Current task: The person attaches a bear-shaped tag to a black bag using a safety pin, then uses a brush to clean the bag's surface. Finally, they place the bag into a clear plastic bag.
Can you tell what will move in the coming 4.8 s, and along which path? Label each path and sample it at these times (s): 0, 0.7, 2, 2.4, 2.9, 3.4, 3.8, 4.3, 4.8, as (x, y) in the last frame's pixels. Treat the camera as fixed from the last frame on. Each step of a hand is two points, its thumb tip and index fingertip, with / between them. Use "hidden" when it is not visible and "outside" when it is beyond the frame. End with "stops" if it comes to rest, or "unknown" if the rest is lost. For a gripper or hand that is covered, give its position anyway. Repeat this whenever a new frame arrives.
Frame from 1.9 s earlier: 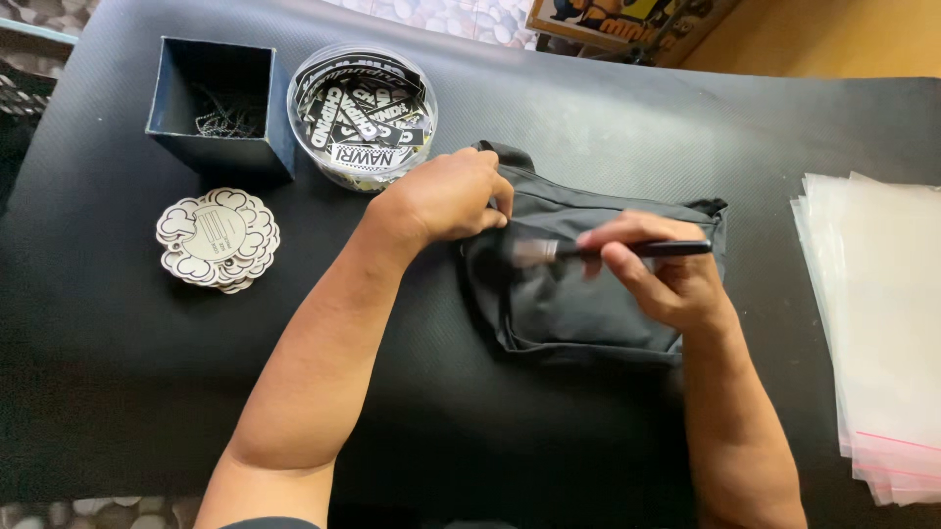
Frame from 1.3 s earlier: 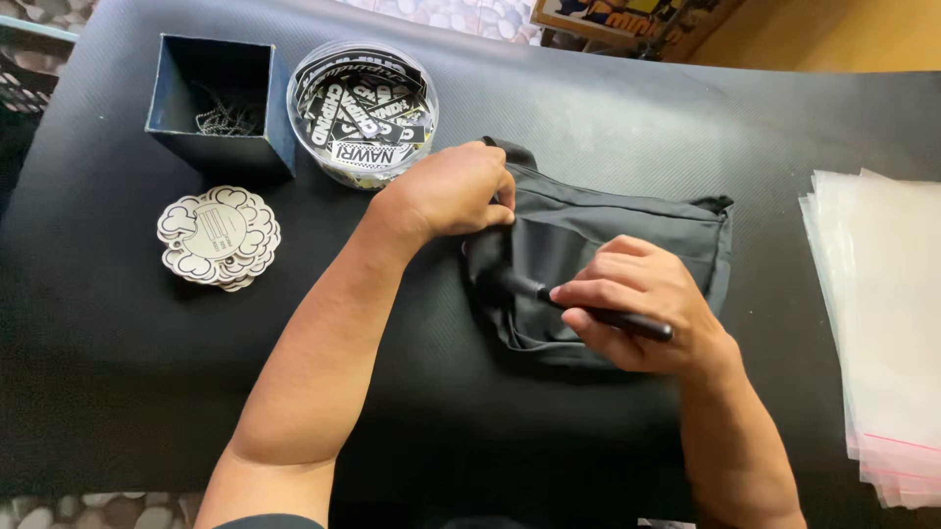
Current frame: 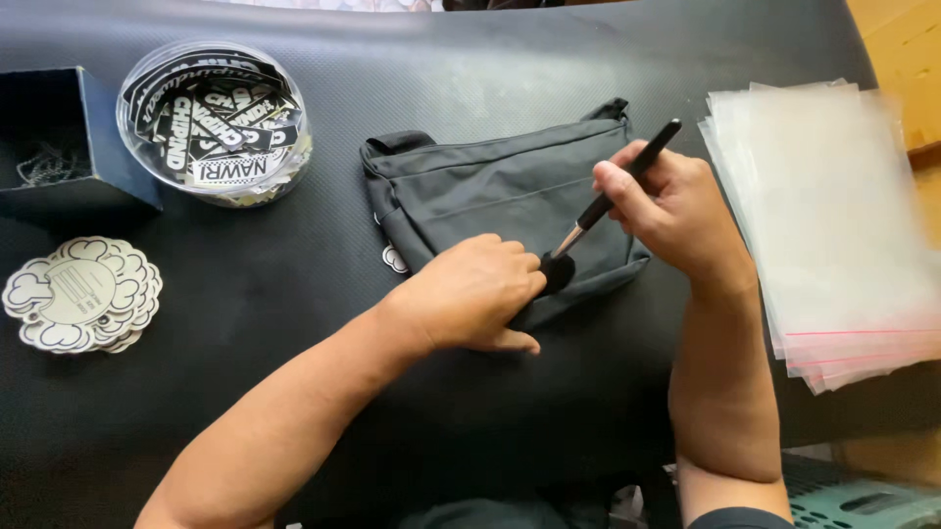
black makeup brush: (606, 203) (678, 212) (726, 161) (631, 192) (711, 174) (632, 192) (559, 205) (584, 241) (370, 263)
left hand: (533, 354)/(513, 301) (476, 314)/(483, 313) (528, 240)/(525, 187) (530, 223)/(531, 211) (531, 225)/(527, 196) (416, 163)/(396, 135) (404, 141)/(392, 142) (414, 138)/(396, 136) (441, 141)/(402, 133)
right hand: (601, 173)/(601, 187) (688, 182)/(686, 201) (791, 152)/(754, 159) (665, 167)/(653, 180) (754, 155)/(735, 169) (634, 189)/(635, 185) (568, 220)/(564, 205) (589, 272)/(586, 246) (388, 310)/(356, 287)

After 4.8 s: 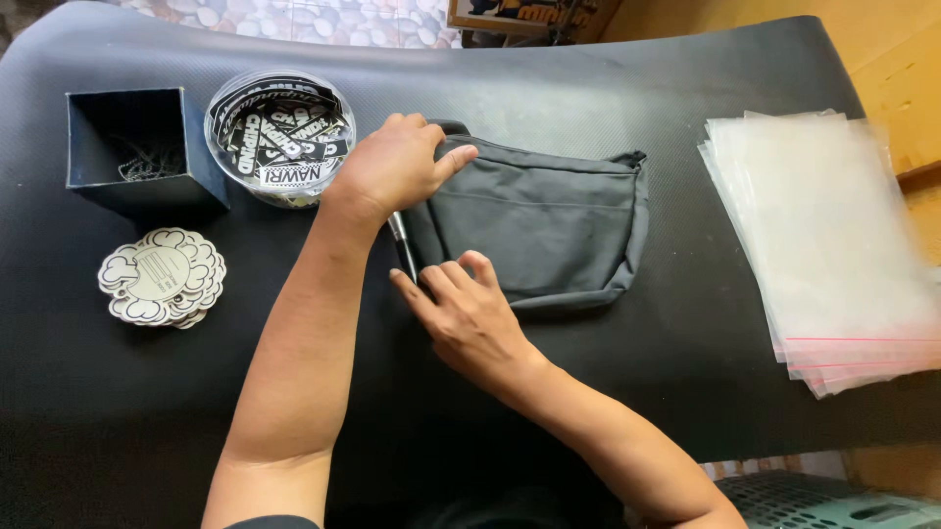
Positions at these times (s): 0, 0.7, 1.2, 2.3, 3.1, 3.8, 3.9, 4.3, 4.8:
black fabric bag: (525, 225) (523, 221) (525, 223) (586, 244) (551, 275) stops
black makeup brush: (406, 257) (633, 302) (715, 248) stops
left hand: (471, 153)/(436, 147) (448, 174)/(429, 154) (451, 164)/(426, 143) (478, 87)/(479, 70) (504, 175)/(480, 124) (483, 174)/(510, 153) (475, 156)/(476, 127) (471, 165)/(450, 147) (459, 176)/(438, 155)
right hand: (422, 296)/(395, 274) (646, 317)/(639, 304) (691, 283)/(699, 260) (699, 399)/(721, 357) (592, 325)/(625, 275) (602, 299)/(624, 259) (609, 261)/(634, 225) (617, 222)/(628, 207) (622, 219)/(632, 197)

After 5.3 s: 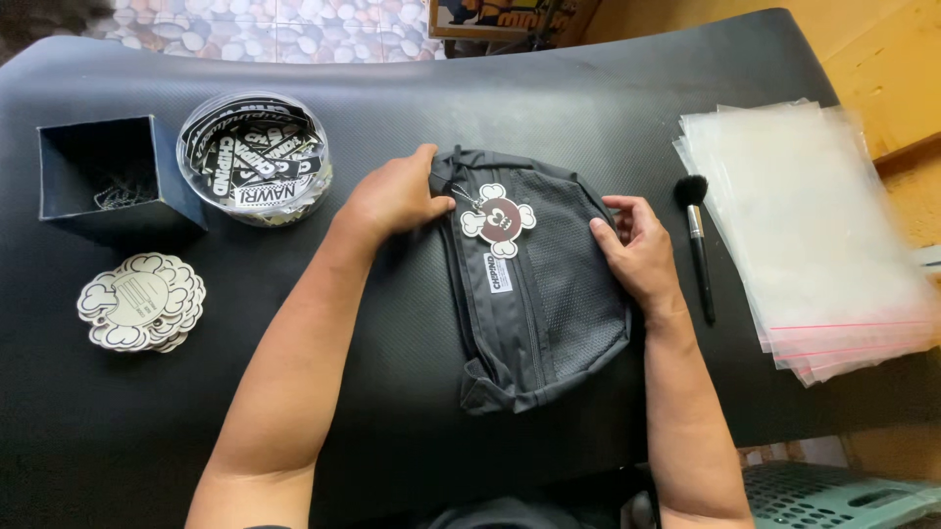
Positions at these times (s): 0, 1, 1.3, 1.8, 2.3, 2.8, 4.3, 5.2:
black fabric bag: (538, 276) (529, 280) (527, 282) (524, 281) (528, 284) (538, 315) (629, 337) (631, 346)
clear plastic zip bag: (801, 235) (801, 235) (801, 235) (807, 229) (705, 170) (539, 156) (488, 163) (479, 155)
left hand: (451, 204)/(429, 152) (454, 184)/(428, 159) (453, 184)/(429, 158) (452, 184)/(430, 157) (452, 162)/(429, 138) (482, 170)/(473, 181) (518, 286)/(512, 231) (521, 221)/(524, 188)
right hand: (597, 223)/(606, 200) (745, 294)/(768, 285) (768, 297)/(763, 289) (817, 282)/(820, 276) (651, 205)/(646, 193) (479, 231)/(465, 221) (687, 353)/(721, 327) (687, 382)/(721, 352)

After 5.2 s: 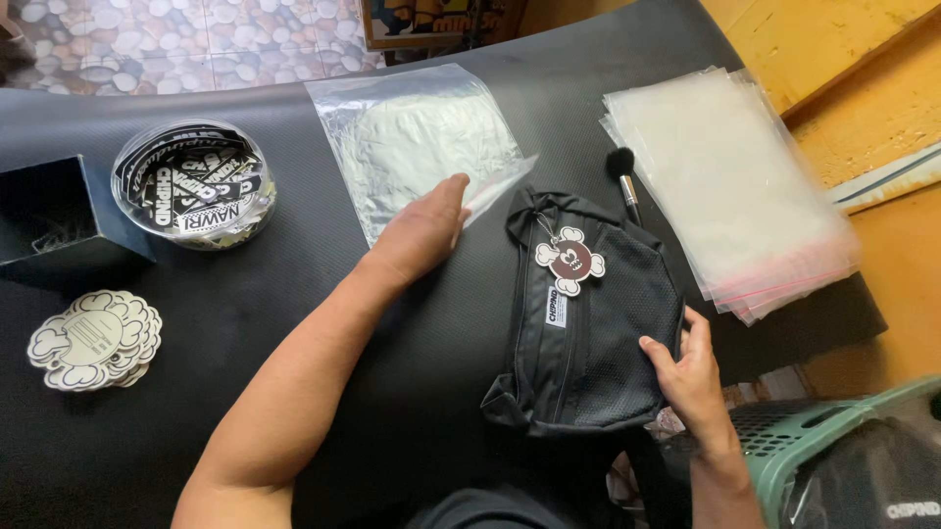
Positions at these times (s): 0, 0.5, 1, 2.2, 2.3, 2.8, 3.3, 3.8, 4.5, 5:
black fabric bag: (591, 316) (594, 335) (588, 345) (498, 330) (488, 327) (473, 269) (464, 266) (455, 224) (446, 184) (441, 175)
clear plastic zip bag: (419, 154) (425, 153) (430, 159) (431, 162) (431, 161) (441, 160) (442, 158) (439, 160) (437, 157) (430, 151)
left hand: (467, 211)/(465, 180) (470, 217)/(463, 210) (475, 221)/(476, 219) (487, 225)/(479, 228) (483, 225)/(486, 226) (486, 228)/(489, 231) (453, 243)/(455, 250) (416, 256)/(418, 259) (388, 262)/(383, 268) (391, 273)/(391, 269)
right hand: (643, 339)/(670, 307) (653, 367)/(675, 337) (647, 364)/(667, 333) (569, 350)/(576, 306) (563, 333)/(571, 295) (547, 268)/(558, 241) (518, 376)/(534, 299) (519, 311)/(524, 277) (517, 256)/(525, 231) (514, 243)/(528, 230)

